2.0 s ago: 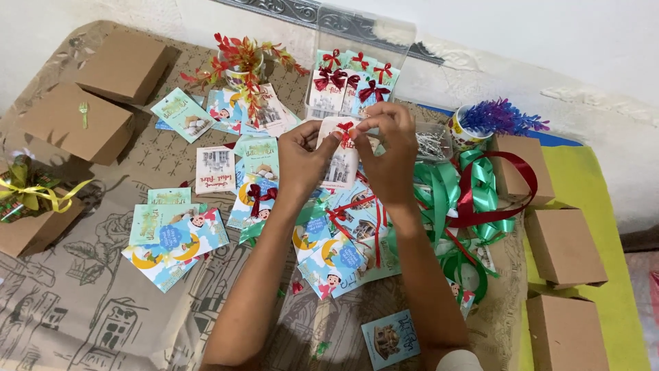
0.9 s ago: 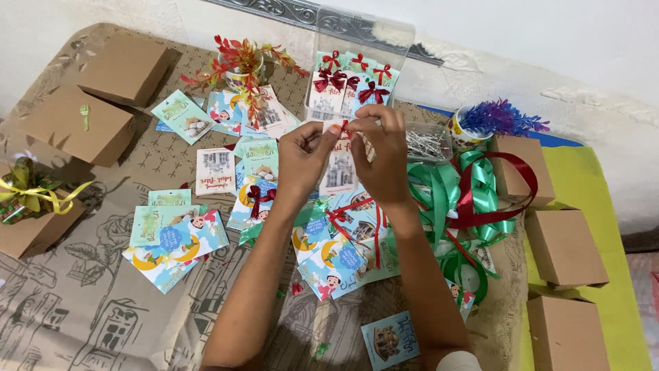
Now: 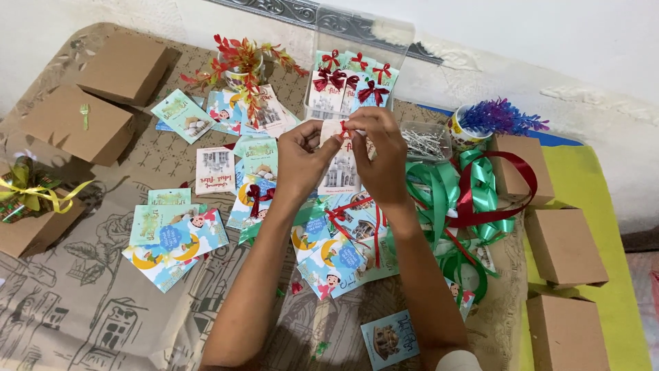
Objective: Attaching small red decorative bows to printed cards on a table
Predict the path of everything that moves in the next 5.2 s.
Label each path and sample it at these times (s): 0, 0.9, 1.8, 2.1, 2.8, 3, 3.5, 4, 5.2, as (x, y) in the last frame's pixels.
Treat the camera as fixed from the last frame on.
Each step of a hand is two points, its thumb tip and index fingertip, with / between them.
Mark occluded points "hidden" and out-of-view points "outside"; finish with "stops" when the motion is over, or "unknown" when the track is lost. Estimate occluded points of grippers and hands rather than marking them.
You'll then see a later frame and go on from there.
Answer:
left hand: (341, 138)/(343, 131) (336, 127)/(331, 122) (344, 134)/(340, 125) (348, 137)/(340, 131) (351, 142)/(344, 132) stops
right hand: (353, 127)/(344, 124) (359, 128)/(353, 131) (357, 126)/(350, 129) (355, 130)/(351, 134) (355, 133)/(351, 131) (360, 130)/(352, 128) (360, 127)/(356, 124) (360, 129)/(352, 130) (363, 128)/(357, 125)

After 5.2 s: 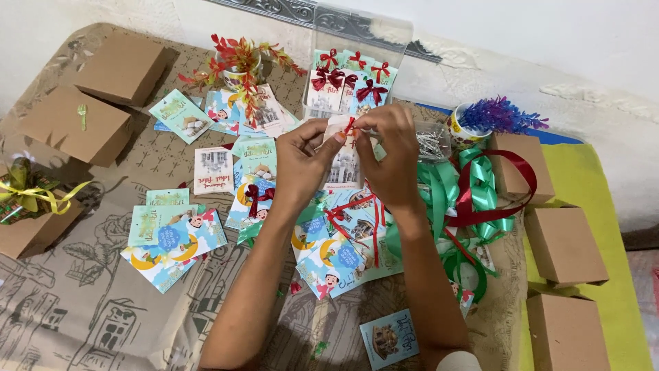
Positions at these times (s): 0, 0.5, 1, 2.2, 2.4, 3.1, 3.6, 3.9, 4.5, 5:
white printed card: (343, 154) (343, 150) (348, 149) (353, 152) (354, 152) (361, 149) (357, 148) stops
left hand: (344, 135)/(346, 128) (339, 136)/(339, 130) (344, 133)/(341, 126) (350, 143)/(347, 133) (352, 141)/(350, 131) (358, 142)/(359, 131) (359, 138)/(356, 123) (355, 133)/(352, 120) (353, 132)/(350, 122) (354, 139)/(349, 125)
right hand: (360, 126)/(354, 123) (363, 123)/(358, 121) (354, 128)/(363, 110) (356, 130)/(377, 100) (355, 130)/(378, 98) (366, 127)/(391, 99) (363, 124)/(372, 112) (365, 123)/(365, 120) (364, 122)/(368, 120) (362, 123)/(365, 111)

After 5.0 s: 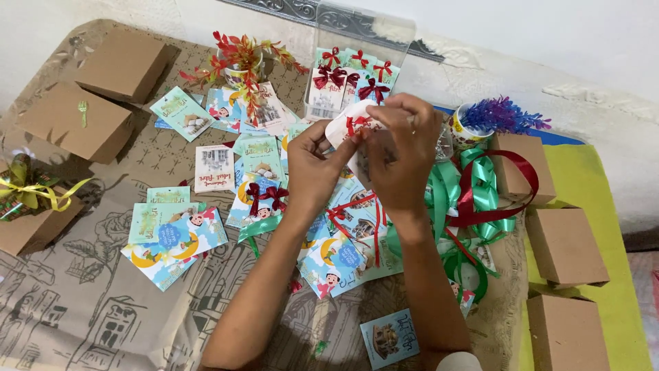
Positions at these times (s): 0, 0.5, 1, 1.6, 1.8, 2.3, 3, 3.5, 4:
white printed card: (358, 143) (358, 140) (356, 135) (353, 135) (355, 134) (365, 140) (370, 154) (367, 154) (373, 152)
small red ribbon bow: (356, 125) (358, 130) (352, 126) (347, 126) (349, 128) (360, 134) (365, 141) (367, 135) (374, 133)
left hand: (356, 139)/(352, 126) (360, 142)/(360, 111) (353, 139)/(350, 118) (346, 129)/(342, 117) (352, 133)/(346, 119) (361, 143)/(341, 129) (359, 150)/(359, 135) (360, 136)/(360, 129) (367, 137)/(365, 129)
right hand: (365, 124)/(368, 111) (369, 127)/(360, 125) (364, 124)/(359, 127) (359, 131)/(355, 135) (369, 129)/(363, 128) (376, 130)/(379, 124) (370, 139)/(385, 111) (373, 137)/(386, 106) (380, 133)/(396, 105)

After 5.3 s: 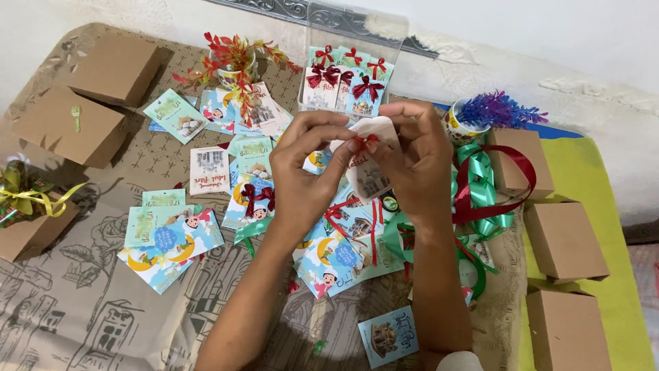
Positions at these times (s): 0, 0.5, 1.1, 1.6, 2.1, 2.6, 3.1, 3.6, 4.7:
white printed card: (368, 158) (372, 160) (371, 159) (369, 162) (370, 160) (364, 165) (361, 160) (362, 151) (347, 163)
left hand: (354, 139)/(357, 131) (354, 142)/(349, 119) (359, 147)/(354, 122) (356, 148)/(359, 125) (360, 146)/(357, 122) (349, 139)/(350, 123) (343, 138)/(336, 130) (350, 144)/(349, 123) (339, 140)/(332, 116)
right hand: (372, 140)/(384, 113) (375, 143)/(389, 112) (371, 141)/(386, 111) (371, 143)/(386, 116) (374, 145)/(389, 109) (375, 143)/(386, 113) (374, 139)/(393, 118) (378, 130)/(382, 117) (365, 134)/(369, 129)

